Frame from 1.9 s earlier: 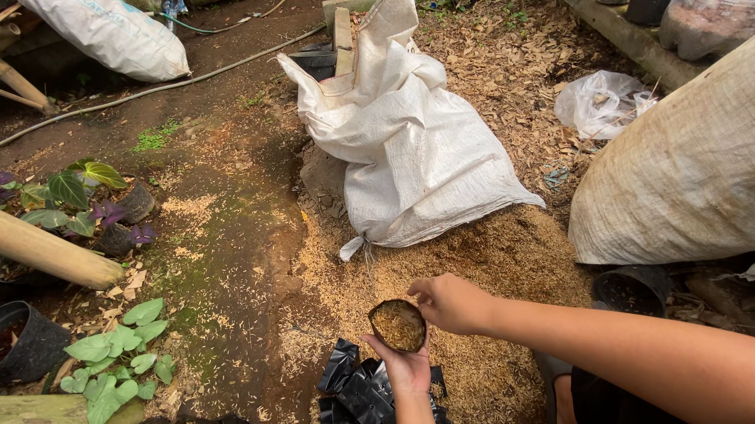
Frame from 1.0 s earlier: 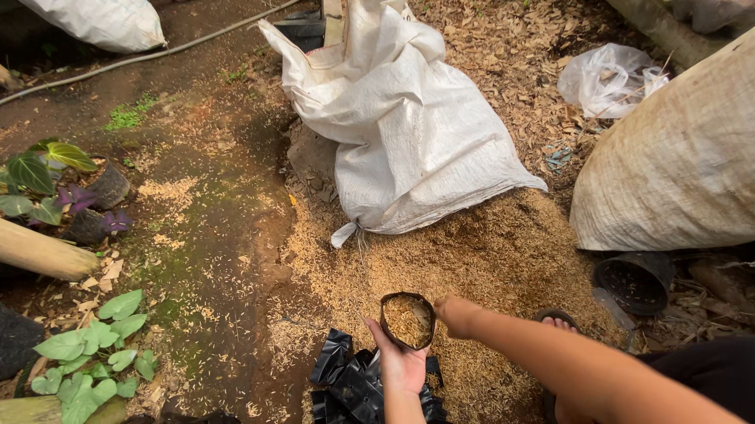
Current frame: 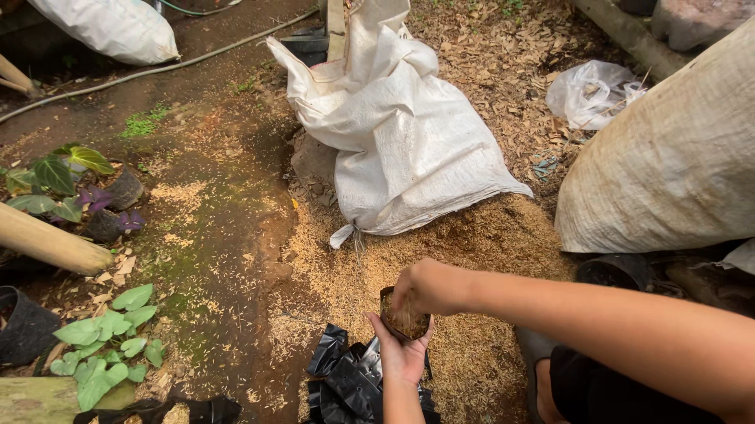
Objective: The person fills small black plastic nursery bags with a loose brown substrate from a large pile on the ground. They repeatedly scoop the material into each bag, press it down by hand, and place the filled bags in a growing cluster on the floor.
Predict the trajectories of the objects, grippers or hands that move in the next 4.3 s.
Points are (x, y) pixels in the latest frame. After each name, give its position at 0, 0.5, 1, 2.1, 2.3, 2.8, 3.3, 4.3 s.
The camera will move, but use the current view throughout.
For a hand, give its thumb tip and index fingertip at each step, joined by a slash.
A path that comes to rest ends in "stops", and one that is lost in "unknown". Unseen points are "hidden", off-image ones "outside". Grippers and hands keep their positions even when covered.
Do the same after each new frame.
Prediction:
black plastic nursery bag: (403, 316) (400, 329) (389, 335) (404, 334) (389, 326) (303, 364) outside outside
left hand: (367, 314)/(396, 300) (362, 321)/(393, 305) (355, 330)/(384, 312) (368, 319)/(407, 313) (353, 327)/(387, 311) (283, 382)/(306, 351) outside outside
right hand: (413, 306)/(394, 310) (410, 316)/(397, 312) (424, 335)/(407, 342) (408, 319)/(400, 320) (393, 304)/(383, 283) (323, 332)/(314, 332) outside outside

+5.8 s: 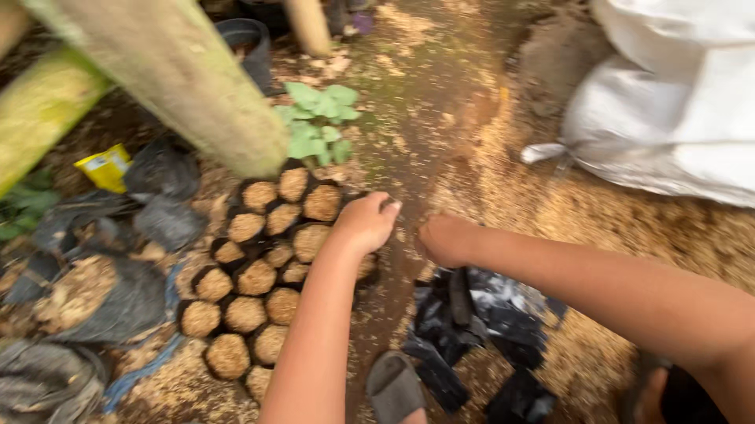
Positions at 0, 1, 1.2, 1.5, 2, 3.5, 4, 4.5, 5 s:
black plastic nursery bag: hidden (587, 284) (630, 284) (629, 286) (622, 306) (628, 289) (589, 307) (623, 308) (610, 309)
left hand: (394, 201)/(381, 193) (557, 278)/(546, 265) (599, 282)/(598, 284) (613, 288)/(607, 294) (630, 313)/(604, 315) (596, 306)/(605, 279) (570, 295)/(572, 288) (625, 339)/(630, 307) (619, 343)/(641, 309)
right hand: (431, 253)/(430, 254) (589, 274)/(580, 277) (641, 265)/(628, 266) (672, 288)/(668, 275) (638, 309)/(638, 306) (660, 320)/(648, 306) (618, 346)/(614, 338) (612, 332)/(605, 324) (596, 341)/(589, 336)

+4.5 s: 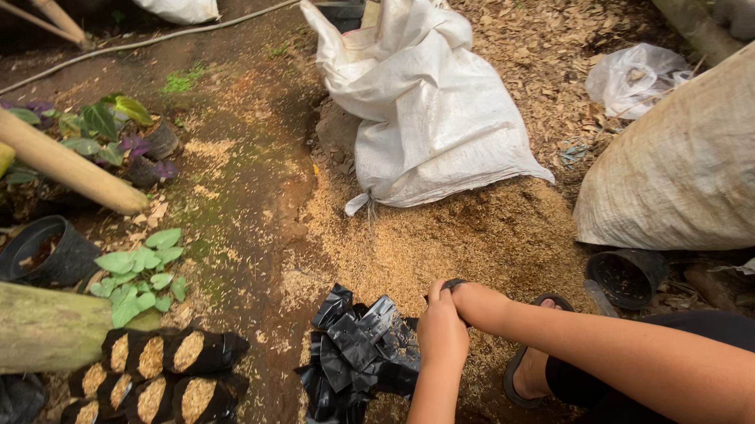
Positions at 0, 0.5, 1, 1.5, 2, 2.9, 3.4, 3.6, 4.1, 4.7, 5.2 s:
black plastic nursery bag: (449, 294) (446, 299) (434, 305) (400, 289) (411, 276) (401, 307) (406, 300) (406, 297) (407, 296) (398, 296) (410, 303)
left hand: (452, 321)/(445, 293) (445, 328)/(450, 291) (432, 336)/(439, 288) (385, 301)/(395, 292) (407, 305)/(412, 301) (382, 303)/(397, 293) (389, 300)/(403, 289) (389, 302)/(406, 290) (394, 299)/(409, 287) (379, 303)/(390, 291) (391, 303)/(400, 289)
right hand: (458, 316)/(453, 311) (461, 326)/(457, 325) (441, 331)/(434, 326) (408, 312)/(398, 296) (424, 278)/(416, 270) (412, 317)/(407, 311) (419, 317)/(410, 310) (418, 313)/(410, 306) (423, 310)/(409, 303) (440, 243)/(430, 248) (428, 254)/(406, 225)

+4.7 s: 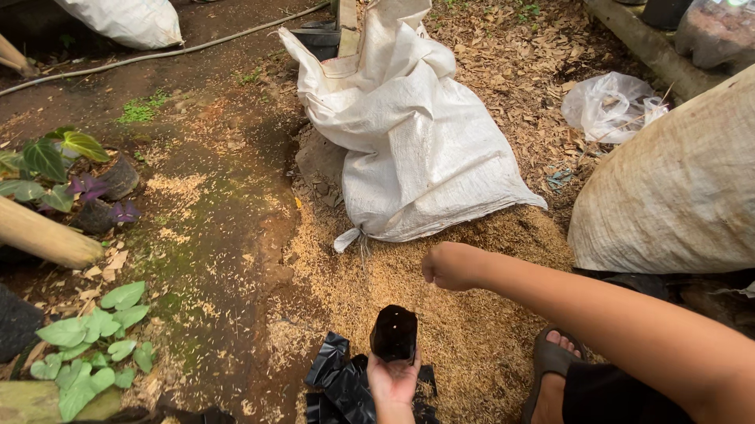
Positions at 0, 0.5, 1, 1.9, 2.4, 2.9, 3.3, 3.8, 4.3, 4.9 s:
black plastic nursery bag: (394, 334) (409, 342) (393, 348) (409, 331) (430, 322) (428, 329) (426, 333) (415, 340) (422, 329) (429, 333)
left hand: (375, 344)/(386, 329) (388, 344)/(396, 327) (372, 352)/(384, 338) (386, 339)/(395, 327) (409, 327)/(416, 314) (410, 330)/(428, 317) (401, 331)/(417, 319) (391, 335)/(404, 322) (400, 328)/(415, 310) (396, 322)/(425, 312)
right hand: (439, 277)/(429, 283) (421, 285)/(395, 256) (429, 345)/(415, 310) (425, 312)/(417, 284) (445, 327)/(433, 310) (441, 303)/(428, 304) (467, 380)/(483, 318) (455, 331)/(452, 319) (436, 346)/(416, 313) (437, 327)/(431, 324)

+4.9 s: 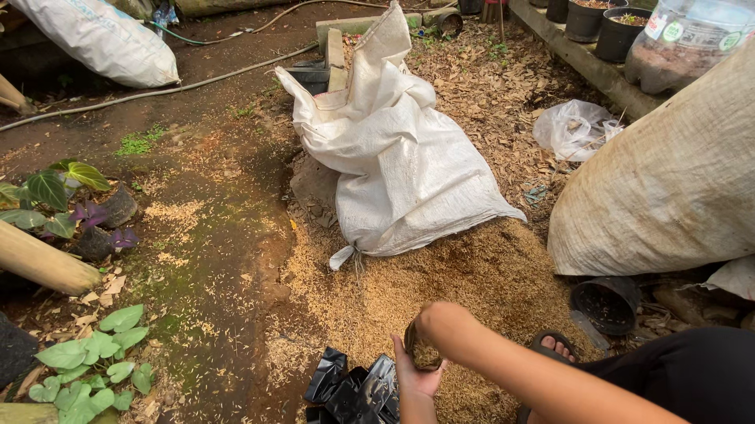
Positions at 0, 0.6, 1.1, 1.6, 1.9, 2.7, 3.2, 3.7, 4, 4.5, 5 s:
black plastic nursery bag: (423, 344) (435, 336) (417, 329) (421, 329) (426, 329) (410, 324) (410, 320) (407, 334) (412, 332) (421, 334) (410, 334)
left hand: (391, 336)/(419, 326) (393, 313)/(438, 320) (387, 332)/(408, 319) (389, 329)/(411, 319) (393, 328)/(417, 317) (387, 324)/(412, 316) (379, 356)/(397, 319) (370, 346)/(397, 325) (377, 336)/(400, 322) (391, 335)/(398, 319) (381, 336)/(391, 323)
right hand: (431, 335)/(425, 333) (429, 316)/(414, 314) (415, 293)/(404, 290) (443, 320)/(444, 312) (435, 307)/(432, 303) (433, 347)/(440, 341) (413, 308)/(416, 303) (436, 329)/(419, 336) (436, 322)/(418, 325) (414, 307)/(417, 300) (441, 321)/(430, 336)

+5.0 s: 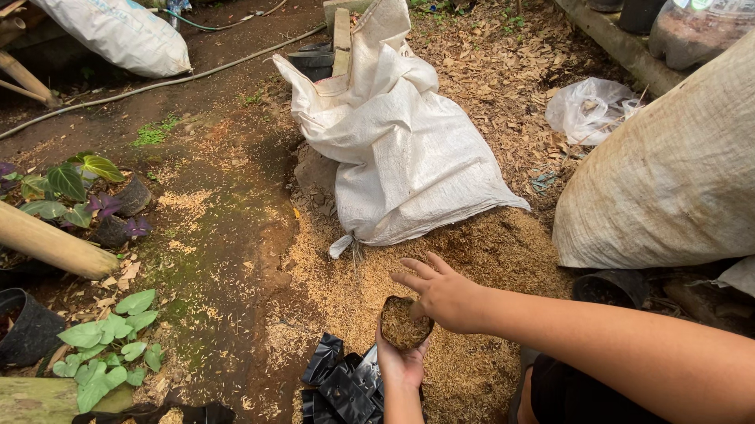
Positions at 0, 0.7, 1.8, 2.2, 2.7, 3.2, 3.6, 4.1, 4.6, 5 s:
black plastic nursery bag: (405, 324) (411, 323) (396, 319) (397, 318) (396, 324) (400, 324) (398, 331) (391, 336) (402, 324) (387, 336)
left hand: (378, 325)/(390, 312) (381, 317)/(405, 313) (360, 324)/(385, 309) (367, 321)/(390, 310) (375, 324)/(403, 315) (372, 327)/(393, 311) (370, 333)/(392, 318) (364, 343)/(386, 327) (375, 331)/(395, 320) (362, 340)/(385, 328)
right hand: (431, 314)/(421, 327) (424, 315)/(409, 323) (420, 296)/(394, 290) (427, 304)/(400, 303) (425, 345)/(406, 349) (458, 289)/(445, 292) (452, 366)/(428, 339) (436, 338)/(431, 337) (406, 308)/(394, 298) (417, 309)/(381, 318)

